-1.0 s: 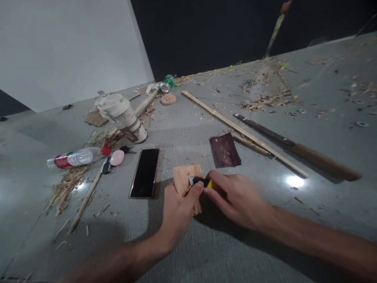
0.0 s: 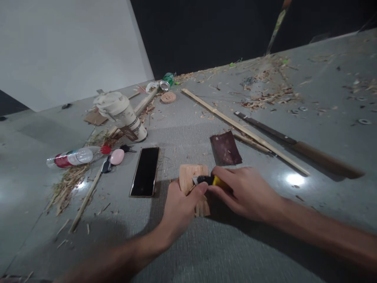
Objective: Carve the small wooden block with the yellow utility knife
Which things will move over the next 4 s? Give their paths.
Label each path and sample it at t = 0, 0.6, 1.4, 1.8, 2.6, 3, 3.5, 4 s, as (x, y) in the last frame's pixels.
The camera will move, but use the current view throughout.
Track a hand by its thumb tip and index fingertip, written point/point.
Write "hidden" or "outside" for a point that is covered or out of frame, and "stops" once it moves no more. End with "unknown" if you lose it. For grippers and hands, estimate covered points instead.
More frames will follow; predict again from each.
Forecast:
small wooden block: (194, 185) (191, 185) (191, 184) (195, 186) (194, 184) (194, 183) (194, 184) (198, 194)
yellow and black utility knife: (215, 181) (212, 182) (213, 182) (218, 181) (216, 181) (216, 180) (216, 181) (223, 172)
left hand: (208, 182)/(207, 182) (204, 180)/(203, 184) (205, 180)/(203, 184) (209, 186)/(206, 189) (211, 188)/(206, 182) (212, 188)/(207, 180) (212, 189)/(205, 181) (215, 192)/(211, 191)
right hand: (208, 185)/(219, 185) (205, 187)/(215, 187) (206, 186)/(216, 187) (210, 188)/(220, 186) (209, 187)/(217, 186) (209, 185)/(219, 186) (209, 186)/(219, 186) (213, 177)/(224, 181)

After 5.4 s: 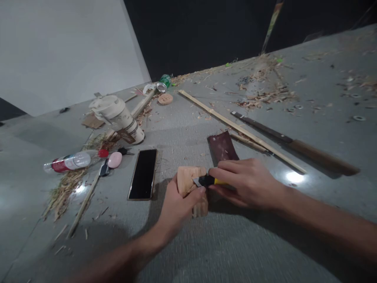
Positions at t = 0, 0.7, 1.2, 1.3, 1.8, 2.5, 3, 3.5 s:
small wooden block: (192, 187) (194, 194) (195, 193) (195, 193) (192, 191) (195, 192) (205, 204) (192, 189)
yellow and black utility knife: (216, 181) (221, 178) (221, 178) (220, 178) (221, 182) (219, 180) (221, 167) (225, 166)
left hand: (205, 186)/(196, 177) (210, 193)/(202, 187) (212, 192)/(200, 183) (210, 191)/(197, 181) (206, 187)/(193, 176) (209, 189)/(197, 180) (222, 219)/(213, 197) (204, 182)/(195, 176)
right hand: (214, 186)/(214, 181) (218, 181)/(219, 174) (218, 183)/(219, 176) (217, 183)/(219, 176) (218, 185)/(218, 179) (215, 187)/(217, 179) (219, 167)/(221, 162) (219, 171)/(218, 165)

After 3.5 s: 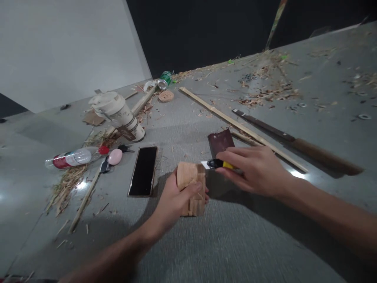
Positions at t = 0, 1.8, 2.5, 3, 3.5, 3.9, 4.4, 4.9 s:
small wooden block: (191, 187) (191, 182) (191, 178) (190, 169) (190, 178) (192, 180) stops
yellow and black utility knife: (224, 164) (219, 170) (222, 171) (224, 172) (220, 173) (218, 174) (214, 178) (211, 177)
left hand: (203, 180)/(195, 174) (199, 176)/(196, 166) (196, 181)/(197, 167) (194, 179)/(195, 167) (197, 176)/(195, 167) (200, 179)/(194, 166) (205, 182)/(200, 178) (205, 180)/(199, 179)

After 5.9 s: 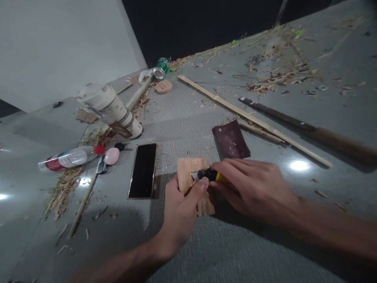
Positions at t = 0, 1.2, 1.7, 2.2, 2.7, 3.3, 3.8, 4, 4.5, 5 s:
small wooden block: (196, 183) (198, 184) (197, 185) (197, 184) (198, 184) (195, 185) (197, 184) (202, 190) stops
yellow and black utility knife: (217, 175) (220, 173) (225, 163) (222, 175) (220, 174) (231, 161) (219, 173) (240, 138) (223, 172) (224, 173)
right hand: (214, 179)/(216, 175) (217, 177)/(218, 173) (221, 167)/(223, 160) (217, 180)/(218, 174) (216, 180)/(217, 175) (226, 168)/(226, 162) (216, 178)/(215, 175) (234, 146)/(234, 139) (219, 178)/(219, 172) (220, 178)/(221, 173)

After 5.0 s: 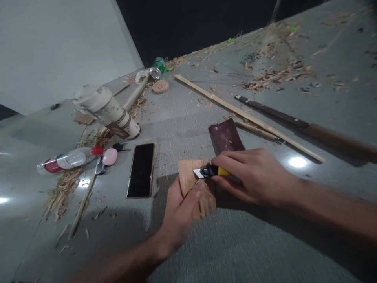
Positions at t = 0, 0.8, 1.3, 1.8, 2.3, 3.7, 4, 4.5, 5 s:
small wooden block: (197, 187) (196, 185) (196, 186) (196, 184) (196, 189) (198, 200) (197, 198) (197, 193) (207, 207)
yellow and black utility knife: (219, 171) (218, 166) (218, 166) (218, 165) (220, 169) (218, 162) (233, 139) (214, 186) (267, 104)
left hand: (205, 180)/(205, 175) (202, 178)/(203, 173) (202, 178)/(202, 171) (202, 177)/(203, 171) (217, 194)/(198, 158) (218, 201)/(207, 172) (219, 198)/(201, 165) (221, 200)/(201, 158) (227, 215)/(216, 172)
right hand: (215, 176)/(217, 170) (214, 171)/(216, 164) (214, 170)/(216, 164) (215, 169)/(216, 164) (215, 175)/(215, 169) (223, 164)/(219, 160) (233, 144)/(225, 135) (215, 194)/(210, 183) (255, 114)/(249, 112)

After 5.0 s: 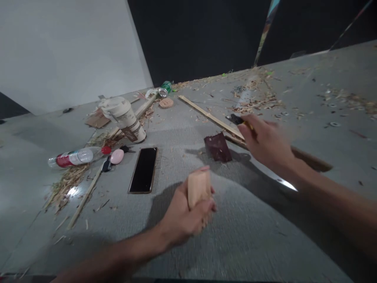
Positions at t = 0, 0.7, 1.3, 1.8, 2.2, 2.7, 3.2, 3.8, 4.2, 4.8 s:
small wooden block: (200, 194) (190, 183) (192, 185) (192, 184) (201, 194) (194, 190) (193, 189) (187, 179) (188, 181) (189, 184)
yellow and black utility knife: (245, 123) (206, 178) (215, 155) (205, 175) (219, 147) (215, 156) (214, 157) (207, 174) (204, 181) (204, 177)
left hand: (214, 197)/(208, 170) (207, 187)/(197, 159) (202, 183)/(200, 175) (203, 182)/(202, 175) (215, 202)/(216, 182) (207, 189)/(209, 181) (203, 182)/(208, 181) (205, 189)/(200, 162) (208, 188)/(204, 168) (206, 181)/(205, 169)
right hand: (237, 129)/(234, 128) (204, 185)/(206, 180) (214, 161)/(211, 153) (201, 183)/(208, 176) (216, 154)/(219, 152) (212, 162)/(217, 159) (212, 162)/(217, 161) (206, 180)/(211, 177) (205, 187)/(207, 182) (202, 184)/(209, 179)

